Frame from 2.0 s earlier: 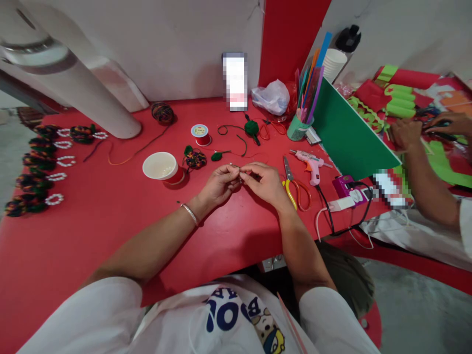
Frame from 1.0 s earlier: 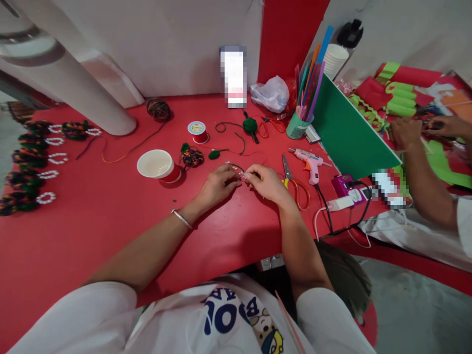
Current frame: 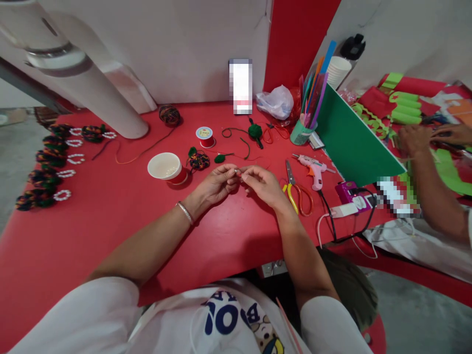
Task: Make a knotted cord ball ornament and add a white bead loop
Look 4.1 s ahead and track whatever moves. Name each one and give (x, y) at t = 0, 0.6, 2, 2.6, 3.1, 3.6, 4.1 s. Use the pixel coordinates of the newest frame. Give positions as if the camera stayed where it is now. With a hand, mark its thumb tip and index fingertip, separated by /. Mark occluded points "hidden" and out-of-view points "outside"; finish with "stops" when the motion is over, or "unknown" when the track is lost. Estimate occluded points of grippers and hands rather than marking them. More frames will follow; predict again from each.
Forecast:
red thread with white beads: (241, 178) (241, 177) (241, 176) (240, 176) (241, 177) (243, 180) (253, 181)
left hand: (236, 172)/(234, 169) (236, 174)/(236, 170) (238, 174)/(236, 175) (239, 174)/(235, 175) (241, 172)/(237, 177) (242, 173)/(239, 177) (250, 186)/(252, 182)
right hand: (242, 176)/(243, 180) (242, 176)/(243, 182) (241, 176)/(241, 180) (242, 176)/(239, 178) (244, 180)/(240, 180) (244, 179)/(241, 182) (253, 169)/(252, 174)

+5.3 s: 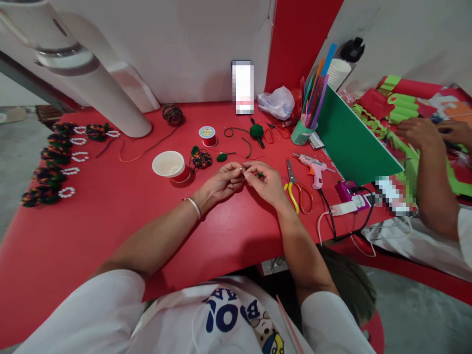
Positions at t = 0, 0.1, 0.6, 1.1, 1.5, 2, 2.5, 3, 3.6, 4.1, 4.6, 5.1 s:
red thread with white beads: (246, 174) (245, 174) (247, 175) (247, 177) (246, 179) (247, 180) (253, 182) (246, 177) (243, 174) (243, 175) (246, 179) (246, 180)
left hand: (242, 171)/(239, 171) (242, 171)/(239, 171) (245, 174)/(242, 170) (247, 175)/(241, 177) (249, 174)/(243, 178) (248, 173)/(243, 179) (247, 183)/(245, 181) (242, 170)/(239, 173) (241, 173)/(238, 172) (241, 174)/(239, 173) (244, 177)/(239, 180) (248, 176)/(244, 177)
right hand: (245, 172)/(245, 177) (245, 172)/(245, 178) (247, 174)/(246, 178) (248, 175)/(247, 178) (249, 182)/(244, 172) (248, 182)/(243, 178) (252, 174)/(252, 178) (248, 175)/(248, 178) (244, 176)/(245, 181) (245, 176)/(244, 181) (247, 178)/(246, 182) (247, 181)/(245, 175)

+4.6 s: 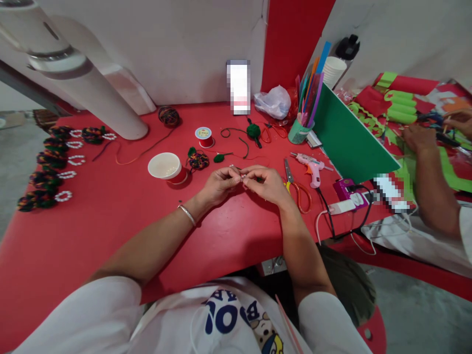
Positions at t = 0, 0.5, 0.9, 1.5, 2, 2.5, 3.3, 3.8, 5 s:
red thread with white beads: (243, 179) (243, 180) (247, 186) (255, 186) (244, 181) (244, 182) (245, 183) (246, 185) (251, 187)
left hand: (240, 178)/(236, 181) (244, 176)/(241, 178) (246, 176)/(242, 179) (249, 182)/(250, 181) (238, 170)/(238, 171) (239, 171)/(240, 173) (241, 174)/(243, 175) (243, 176)/(245, 176) (242, 174)/(238, 182)
right hand: (243, 179)/(242, 183) (243, 182)/(241, 175) (247, 183)/(245, 186) (252, 174)/(253, 179) (241, 176)/(244, 179) (241, 178)/(242, 183) (243, 180)/(245, 185) (244, 179)/(247, 185) (255, 174)/(249, 168)

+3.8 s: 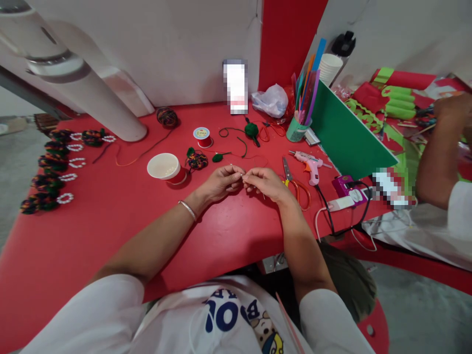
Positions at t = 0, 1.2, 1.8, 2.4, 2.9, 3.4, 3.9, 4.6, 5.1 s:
red thread with white beads: (244, 183) (250, 185) (248, 187) (239, 186) (221, 197) (218, 195) stops
left hand: (241, 175)/(243, 174) (239, 172)/(237, 181) (226, 195)/(226, 205) (209, 198)/(209, 205) (188, 219)/(195, 222) (193, 222)/(194, 229) stops
right hand: (242, 178)/(246, 183) (253, 172)/(247, 167) (263, 169)/(260, 170) (269, 160)/(265, 161) (250, 174)/(250, 174) (245, 185)/(240, 175) (232, 190)/(228, 187) stops

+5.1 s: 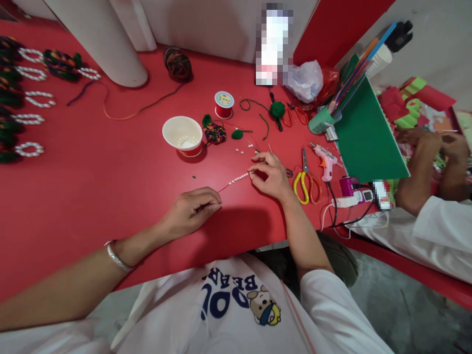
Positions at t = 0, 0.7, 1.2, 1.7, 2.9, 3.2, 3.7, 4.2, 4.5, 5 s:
red thread with white beads: (238, 178) (235, 181) (235, 181) (241, 177) (247, 194) (247, 190) (244, 194) (250, 192) stops
left hand: (218, 204)/(219, 211) (219, 205)/(219, 212) (220, 205)/(219, 211) (216, 201)/(216, 208) (259, 187)/(245, 187) (261, 181)/(246, 183) (257, 179)/(243, 182) (252, 189)/(241, 187) (255, 189)/(251, 185) (259, 187)/(249, 186)
right hand: (253, 174)/(249, 172) (244, 178)/(241, 175) (245, 177)/(241, 175) (260, 167)/(255, 164) (262, 175)/(261, 178) (257, 178)/(256, 179) (249, 183)/(247, 187) (254, 184)/(252, 189) (255, 183)/(253, 189) (264, 180)/(259, 181)

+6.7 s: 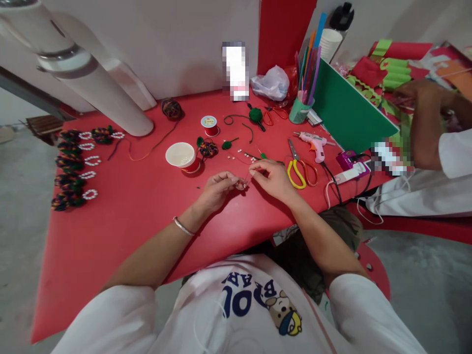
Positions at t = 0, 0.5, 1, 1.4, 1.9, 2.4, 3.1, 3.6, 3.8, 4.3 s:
red thread with white beads: (243, 185) (226, 190) (220, 183) (220, 179) (217, 176) (223, 179) (223, 180) (226, 181) (229, 183) (225, 177)
scissors with yellow and red handles: (299, 167) (296, 166) (298, 168) (291, 168) (252, 197) (248, 195) (248, 195) (249, 196) (251, 189) (288, 165)
left hand: (240, 179)/(235, 184) (230, 175)/(224, 183) (221, 171)/(214, 177) (213, 165)/(208, 170) (210, 164)/(204, 169) (223, 172)/(217, 177) (229, 177)/(221, 184) (233, 182)/(224, 189) (235, 185)/(227, 193) (226, 175)/(221, 182)
right hand: (252, 171)/(248, 172) (292, 167)/(292, 158) (298, 173)/(304, 159) (278, 166)/(277, 153) (242, 195)/(243, 203) (241, 190)/(245, 202) (238, 185)/(234, 194) (240, 183)/(234, 193) (247, 178)/(236, 185) (288, 168)/(296, 159)

